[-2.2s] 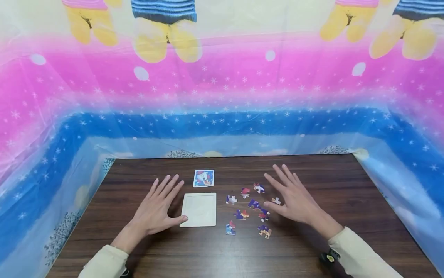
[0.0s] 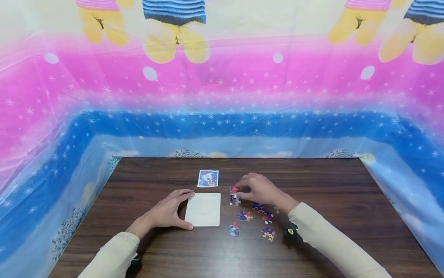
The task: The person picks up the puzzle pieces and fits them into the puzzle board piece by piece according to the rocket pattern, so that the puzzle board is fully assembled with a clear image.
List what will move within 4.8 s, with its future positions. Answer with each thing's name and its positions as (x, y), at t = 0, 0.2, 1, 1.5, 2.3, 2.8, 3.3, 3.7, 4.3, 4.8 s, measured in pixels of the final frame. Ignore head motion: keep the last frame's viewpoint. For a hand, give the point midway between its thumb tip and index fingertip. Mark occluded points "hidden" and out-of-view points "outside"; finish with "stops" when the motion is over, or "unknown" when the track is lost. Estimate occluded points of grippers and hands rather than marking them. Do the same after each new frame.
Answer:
red corner puzzle piece: (234, 191) (222, 193) (201, 197) (197, 200) stops
right hand: (231, 190) (220, 191) (200, 196) (196, 196) (196, 196) (216, 191) (251, 183) (260, 183) (258, 188) (259, 188)

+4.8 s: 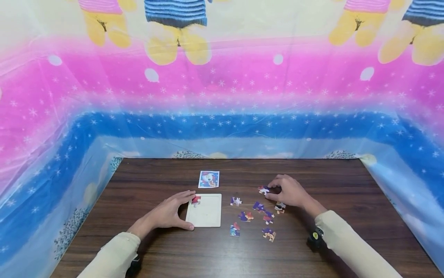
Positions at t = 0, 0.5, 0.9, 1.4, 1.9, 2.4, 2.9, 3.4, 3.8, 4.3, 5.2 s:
red, white and purple puzzle piece: (264, 191) (264, 190) (262, 189) (244, 190) (222, 196) (209, 197) (206, 198) stops
right hand: (260, 189) (260, 189) (258, 188) (242, 189) (220, 194) (208, 195) (204, 196) (203, 196) (204, 197) (223, 193) (264, 195)

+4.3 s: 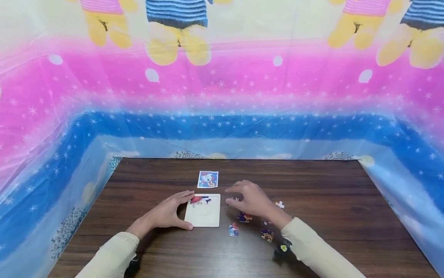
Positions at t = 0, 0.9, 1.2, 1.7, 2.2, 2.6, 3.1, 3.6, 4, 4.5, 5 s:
purple corner puzzle piece: (258, 207) (258, 207) (258, 207) (257, 207) (258, 201) (257, 203) (256, 203) (250, 200) (233, 199) (217, 199) (213, 200)
right hand: (222, 194) (263, 195) (260, 198) (251, 201) (251, 198) (254, 199) (253, 199) (247, 196) (230, 195) (214, 195) (212, 196)

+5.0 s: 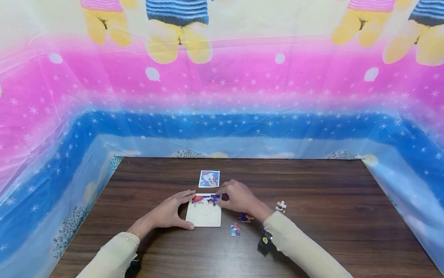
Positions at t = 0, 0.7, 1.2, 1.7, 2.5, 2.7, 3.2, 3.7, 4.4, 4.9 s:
white puzzle piece with purple edge: (236, 202) (236, 202) (236, 202) (236, 202) (236, 201) (236, 201) (235, 198) (218, 200) (198, 206) (196, 207)
right hand: (213, 196) (211, 197) (219, 192) (234, 193) (232, 199) (233, 198) (231, 196) (216, 197) (196, 203) (195, 205)

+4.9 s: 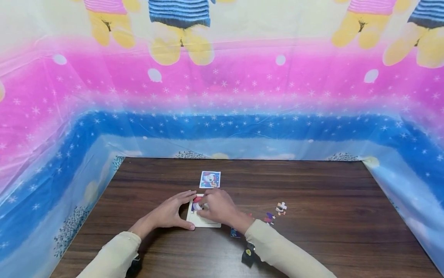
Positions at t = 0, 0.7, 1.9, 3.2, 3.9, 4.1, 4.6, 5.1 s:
white and orange puzzle piece: (281, 208) (281, 208) hidden (281, 208) (280, 204) (270, 201) (241, 203) (217, 207)
right hand: (195, 205) (195, 206) (254, 195) (276, 206) (274, 202) (265, 199) (238, 202) (215, 203)

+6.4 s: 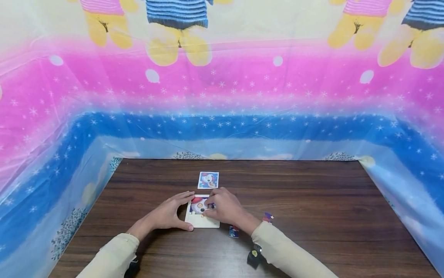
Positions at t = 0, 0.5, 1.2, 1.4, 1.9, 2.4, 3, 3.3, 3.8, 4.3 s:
purple and red puzzle piece: (268, 217) (268, 217) (268, 217) (268, 217) (268, 219) (268, 219) (270, 217) (271, 216) (270, 216) (254, 208)
right hand: (201, 206) (210, 200) (247, 202) (257, 205) (263, 213) (263, 214) (265, 212) (265, 212) (266, 213) (251, 207)

